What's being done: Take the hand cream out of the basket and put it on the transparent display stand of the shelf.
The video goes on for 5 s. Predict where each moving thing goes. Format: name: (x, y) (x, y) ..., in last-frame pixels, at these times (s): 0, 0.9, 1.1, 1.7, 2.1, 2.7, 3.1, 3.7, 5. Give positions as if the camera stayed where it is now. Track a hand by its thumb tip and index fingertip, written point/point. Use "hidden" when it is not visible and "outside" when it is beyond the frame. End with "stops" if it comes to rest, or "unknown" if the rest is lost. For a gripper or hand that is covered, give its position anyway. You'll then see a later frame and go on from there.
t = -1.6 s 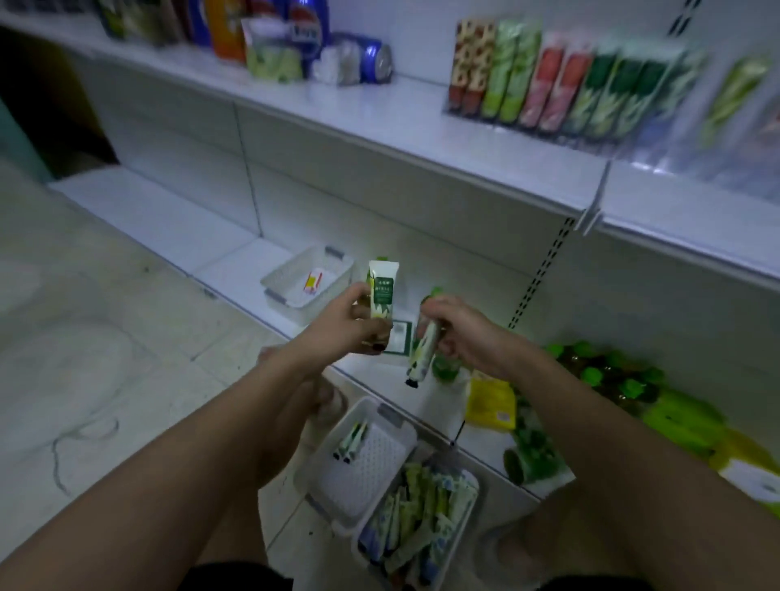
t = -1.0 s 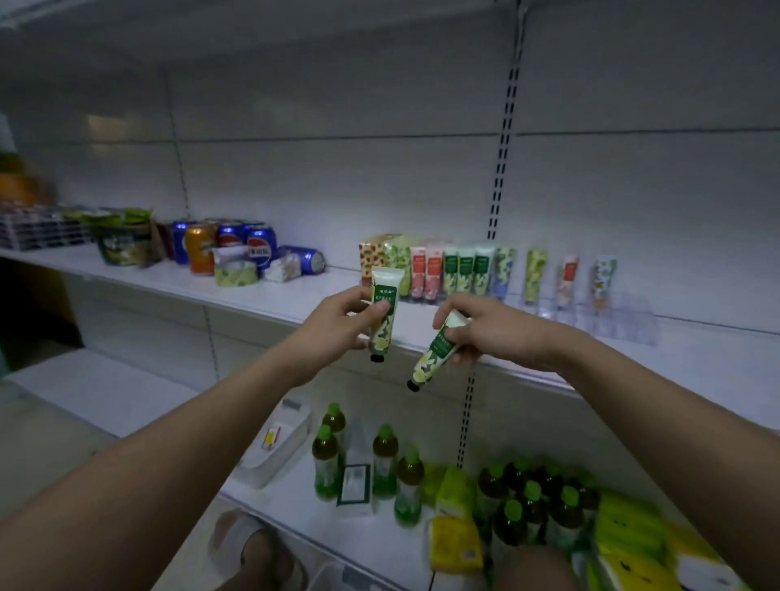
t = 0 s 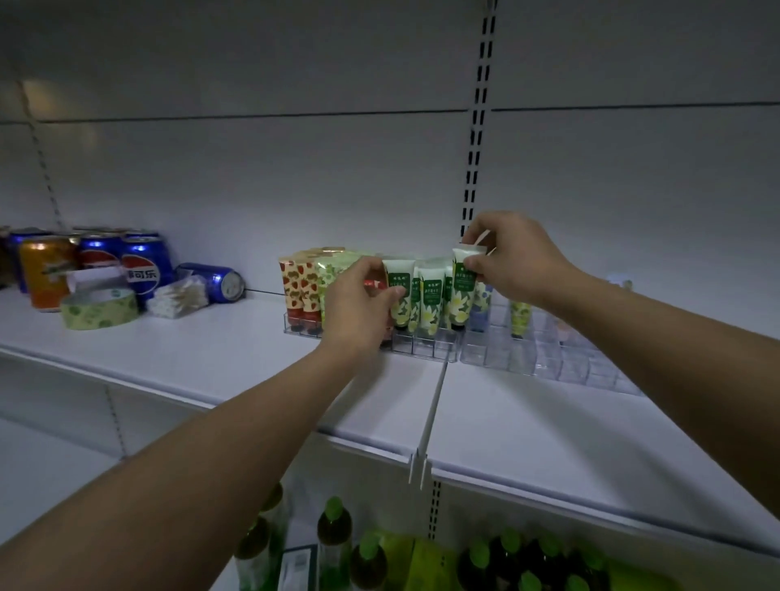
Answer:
green-label hand cream tube: (400, 294) (401, 311) stops
green-label hand cream tube: (463, 288) (453, 285) (451, 302) (451, 307) stops
green-label hand cream tube: outside outside outside outside outside outside outside outside (284, 338)
green-label hand cream tube: outside outside outside outside outside outside outside outside (347, 459)
left hand: (399, 283)/(392, 267) (395, 360)/(382, 353) (392, 363)/(383, 351) (359, 379)/(354, 364) (199, 561)/(204, 529) outside outside outside (276, 341)/(282, 321)
right hand: (466, 259)/(463, 246) (460, 254)/(454, 243) (460, 273)/(451, 263) (422, 303)/(424, 314) (223, 504)/(252, 524) outside outside outside (321, 385)/(341, 392)

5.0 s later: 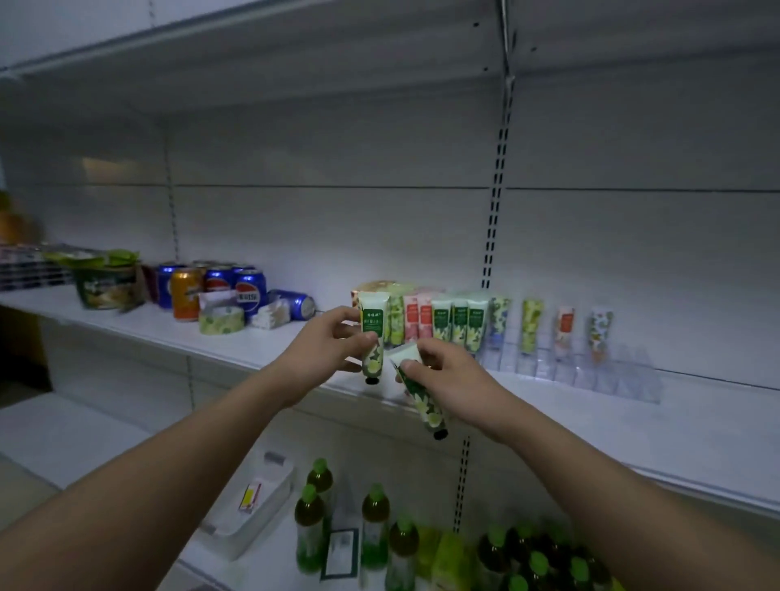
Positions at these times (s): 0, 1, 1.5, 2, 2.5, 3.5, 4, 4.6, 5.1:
green-label hand cream tube: (373, 336) (453, 313) (457, 327) stops
green-label hand cream tube: (419, 390) (497, 310) (490, 311) (476, 316) (469, 330) hidden hidden hidden hidden
left hand: (374, 336)/(375, 325) (455, 298)/(458, 285) (461, 311)/(459, 289) (442, 370)/(434, 361) (437, 370)/(432, 362) outside outside outside outside
right hand: (401, 359)/(408, 368) (502, 283)/(498, 283) (496, 284)/(493, 283) (486, 288)/(482, 287) (474, 302)/(474, 296) outside outside outside outside

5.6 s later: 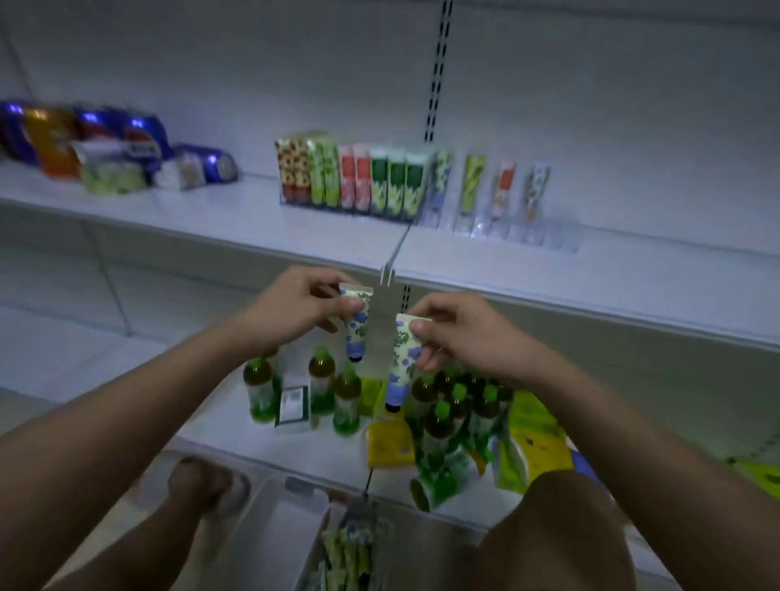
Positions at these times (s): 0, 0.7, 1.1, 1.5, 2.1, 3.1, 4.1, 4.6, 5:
blue floral hand cream tube: (356, 322) (426, 149) (441, 135) (436, 143) (440, 149) (438, 183) stops
blue floral hand cream tube: (403, 362) (477, 157) (464, 153) (456, 179) stops
left hand: (360, 302)/(366, 296) (431, 113)/(435, 103) (442, 107)/(445, 96) (437, 118)/(441, 107) (454, 119)/(456, 107) (452, 148)/(451, 131) (322, 379)/(324, 375) (312, 564)/(311, 574) (332, 564)/(322, 562)
right hand: (413, 326)/(407, 330) (494, 120)/(490, 123) (474, 119)/(469, 120) (460, 152)/(458, 151) (433, 223)/(429, 226) (432, 244)/(429, 227) (379, 359)/(372, 376) (381, 549)/(380, 566) (386, 534)/(386, 524)

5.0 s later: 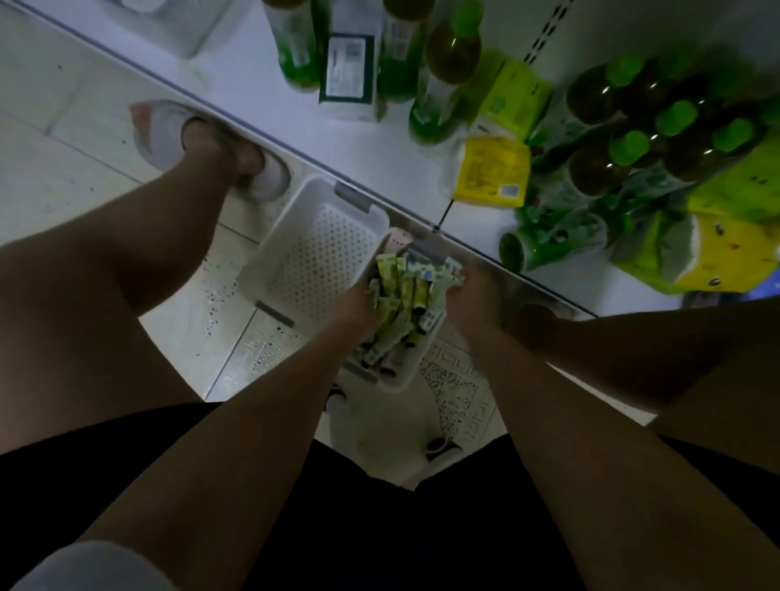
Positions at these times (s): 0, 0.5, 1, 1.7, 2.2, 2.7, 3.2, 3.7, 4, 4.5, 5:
blue floral hand cream tube: hidden (375, 299) (380, 308) (405, 282) outside hidden hidden hidden hidden hidden hidden
blue floral hand cream tube: (440, 290) (440, 279) (418, 272) (450, 253) (756, 47) hidden hidden hidden hidden hidden hidden
left hand: (386, 302)/(374, 292) (378, 284)/(379, 294) (385, 321)/(375, 300) (415, 288)/(388, 287) unknown
right hand: (456, 290)/(457, 276) (448, 287)/(444, 291) (433, 272)/(433, 277) (479, 237)/(471, 238) unknown

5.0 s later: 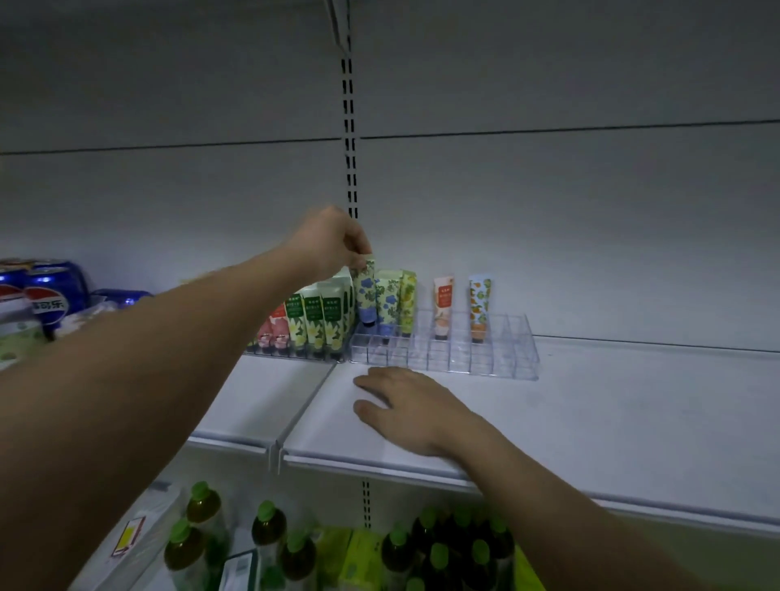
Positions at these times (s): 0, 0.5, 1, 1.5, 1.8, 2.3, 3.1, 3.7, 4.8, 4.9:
blue floral hand cream tube: (367, 292) (365, 309) stops
blue floral hand cream tube: hidden hidden hidden hidden hidden hidden hidden outside (239, 412) (258, 383)
blue floral hand cream tube: hidden hidden hidden hidden hidden hidden outside outside (315, 440) (344, 393)
left hand: (362, 261)/(365, 256) (363, 280)/(372, 276) (359, 304)/(363, 289) (144, 586)/(166, 564) outside outside outside outside (232, 397)/(218, 390) (250, 359)/(243, 346)
right hand: (354, 398)/(355, 371) (355, 398)/(355, 371) (354, 402)/(361, 380) (211, 569)/outside outside outside outside outside (296, 384)/(294, 405) (331, 339)/(328, 357)

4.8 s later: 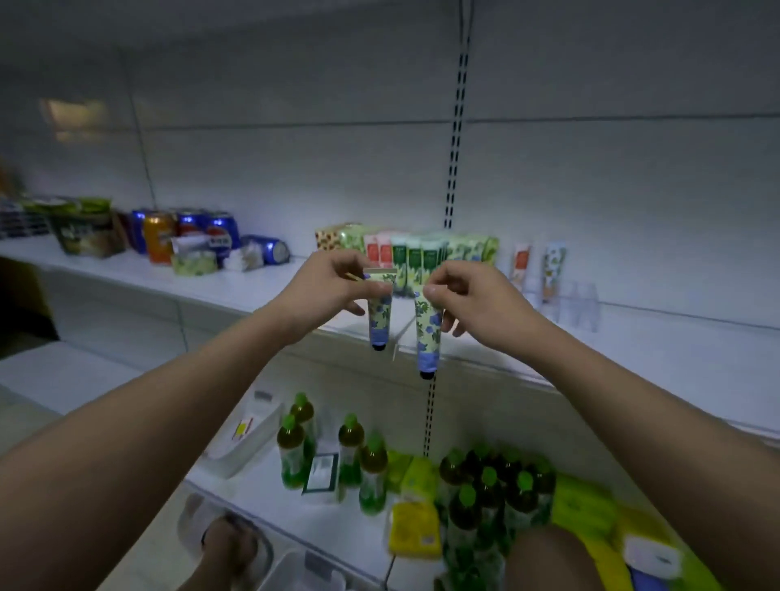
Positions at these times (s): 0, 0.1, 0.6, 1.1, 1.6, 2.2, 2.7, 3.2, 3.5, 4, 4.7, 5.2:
blue floral hand cream tube: (379, 310) (392, 292) (437, 260) (441, 266) (437, 259) (452, 258) (450, 270) (450, 273) (450, 273) hidden hidden hidden
blue floral hand cream tube: (428, 333) (450, 306) (499, 250) (469, 267) (469, 269) (469, 269) (469, 269) (469, 269) (469, 269) hidden hidden hidden
left hand: (388, 289)/(381, 284) (401, 268)/(397, 259) (439, 230)/(439, 225) (441, 240)/(441, 235) (439, 233)/(440, 228) (454, 234)/(456, 226) (451, 240)/(457, 226) (435, 322)/(432, 310) (363, 433)/(365, 429) outside outside outside
right hand: (427, 287)/(427, 298) (452, 262)/(450, 272) (505, 214)/(501, 222) (472, 236)/(469, 241) (471, 252)/(472, 252) (445, 326)/(445, 309) (446, 326)/(446, 311) (465, 323)/(463, 331) (391, 400)/(387, 410) outside outside outside

